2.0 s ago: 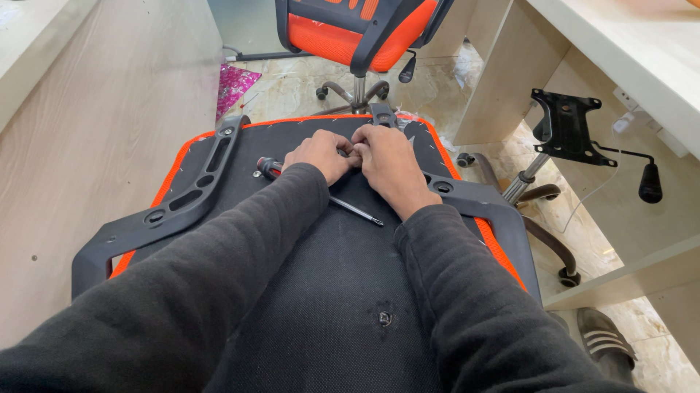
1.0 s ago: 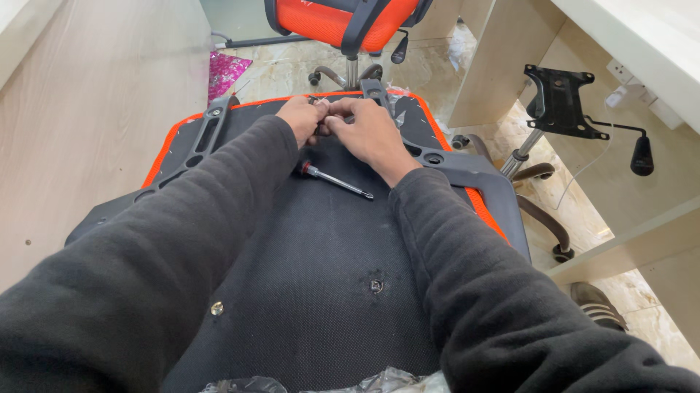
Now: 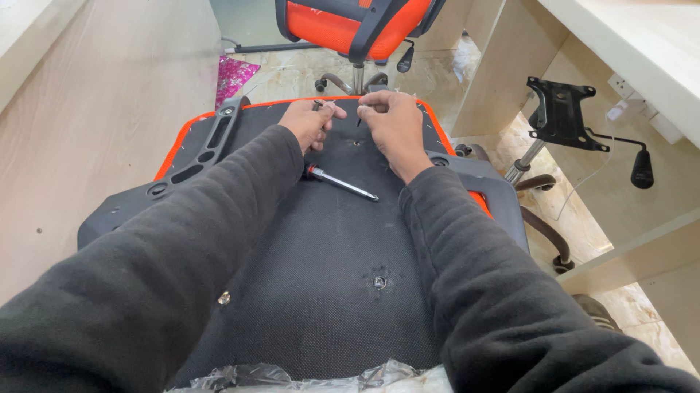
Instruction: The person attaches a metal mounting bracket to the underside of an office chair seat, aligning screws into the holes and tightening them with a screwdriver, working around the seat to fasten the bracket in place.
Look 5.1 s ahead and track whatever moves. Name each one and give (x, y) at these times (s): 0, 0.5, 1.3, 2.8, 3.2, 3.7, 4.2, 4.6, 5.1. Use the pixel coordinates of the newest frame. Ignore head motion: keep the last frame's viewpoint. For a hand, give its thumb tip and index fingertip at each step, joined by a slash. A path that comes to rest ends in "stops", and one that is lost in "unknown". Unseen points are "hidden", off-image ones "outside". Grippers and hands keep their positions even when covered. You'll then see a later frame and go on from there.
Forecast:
small black screw: (359, 121) (354, 136) (347, 129) (345, 139) (347, 140) (348, 144) (352, 145) (351, 143) (350, 137)
left hand: (336, 102)/(344, 115) (328, 116)/(335, 127) (343, 137)/(340, 130) (337, 124)/(333, 131) (335, 124)/(332, 131) (333, 122)/(330, 126) (333, 122)/(330, 127) (338, 121)/(334, 127) (346, 125)/(343, 126)
right hand: (362, 110)/(363, 103) (355, 128)/(357, 116) (352, 132)/(356, 125) (348, 132)/(362, 130) (350, 133)/(364, 132) (345, 139)/(354, 123) (352, 138)/(356, 130) stops

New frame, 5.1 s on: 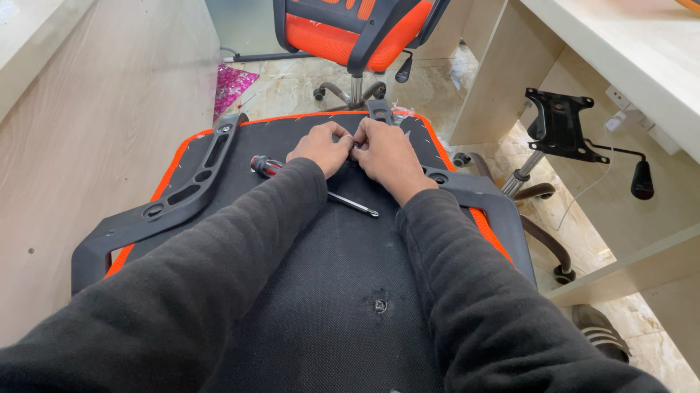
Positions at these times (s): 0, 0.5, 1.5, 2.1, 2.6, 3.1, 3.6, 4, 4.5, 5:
red and black screwdriver: (273, 168) (273, 168) (273, 168) (273, 168) (273, 168) (315, 186) (352, 118) (415, 104) (381, 85) (376, 82)
left hand: (349, 139)/(345, 139) (344, 138)/(344, 139) (342, 137)/(344, 140) (339, 132)/(343, 138) (338, 130)/(340, 136) (305, 110)/(315, 110) (278, 67)/(295, 70) (368, 149)/(359, 144) (364, 153)/(352, 147) (362, 149)/(350, 147)
right hand: (356, 153)/(361, 144) (349, 150)/(354, 142) (348, 153)/(360, 145) (352, 151)/(364, 147) (352, 150)/(352, 142) (316, 194)/(332, 183) (349, 128)/(343, 125) (402, 104)/(398, 103) (361, 111)/(366, 100) (359, 111)/(359, 104)

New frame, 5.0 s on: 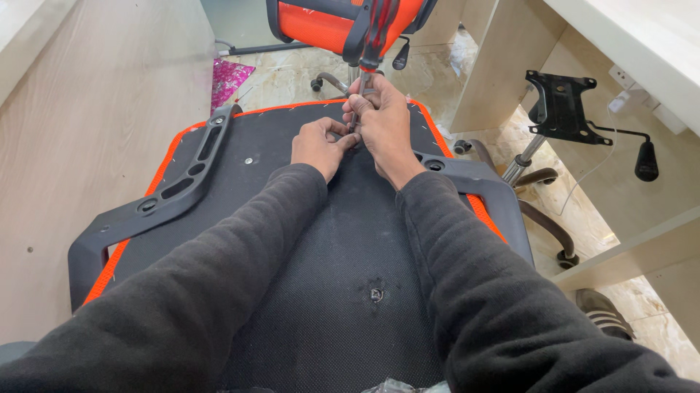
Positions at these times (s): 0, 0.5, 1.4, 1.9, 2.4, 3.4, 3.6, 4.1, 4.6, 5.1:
red and black screwdriver: (369, 68) (342, 68) (350, 67) (353, 68) (349, 69) (344, 66) (345, 67) stops
left hand: (357, 138)/(344, 135) (346, 127)/(347, 124) (351, 131)/(345, 129) (355, 137)/(346, 135) (354, 136)/(347, 135) (348, 131)/(347, 124) (352, 133)/(347, 130) (350, 131)/(350, 126) (350, 133)/(347, 129) (350, 138)/(346, 134)
right hand: (352, 98)/(352, 91) (338, 99)/(333, 98) (340, 97)/(346, 98) (345, 97)/(345, 96) (340, 98)/(340, 98) (340, 98)/(334, 95) (340, 98)/(338, 98) (342, 95)/(333, 96) (340, 96)/(334, 99) (339, 102)/(340, 102)

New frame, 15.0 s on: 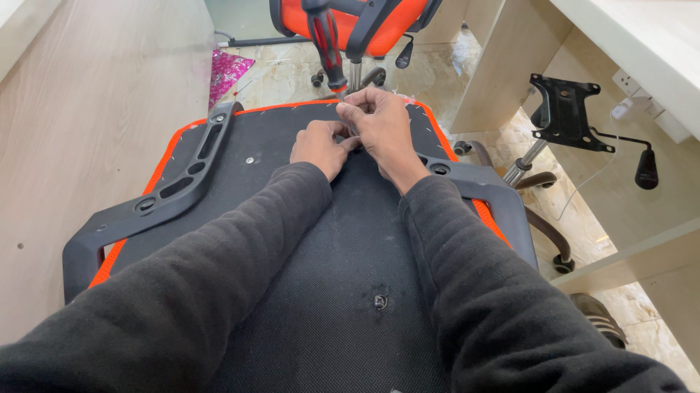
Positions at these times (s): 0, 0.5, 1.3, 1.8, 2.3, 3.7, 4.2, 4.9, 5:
red and black screwdriver: (337, 83) (347, 82) (346, 82) (349, 79) (344, 68) (305, 64) (263, 84) (248, 86) (248, 87)
left hand: (359, 141)/(348, 138) (357, 143)/(350, 140) (360, 141)/(349, 137) (358, 140)/(350, 137) (359, 140)/(353, 139) (278, 139)/(279, 140) (257, 161)/(253, 156) (217, 138)/(223, 134) (217, 137)/(222, 134)
right hand: (340, 108)/(344, 107) (340, 108)/(344, 108) (340, 106)/(351, 110) (348, 105)/(351, 108) (342, 68)/(332, 63) (294, 86)/(291, 80) (264, 134)/(260, 126) (252, 130)/(248, 124) (250, 130)/(247, 125)

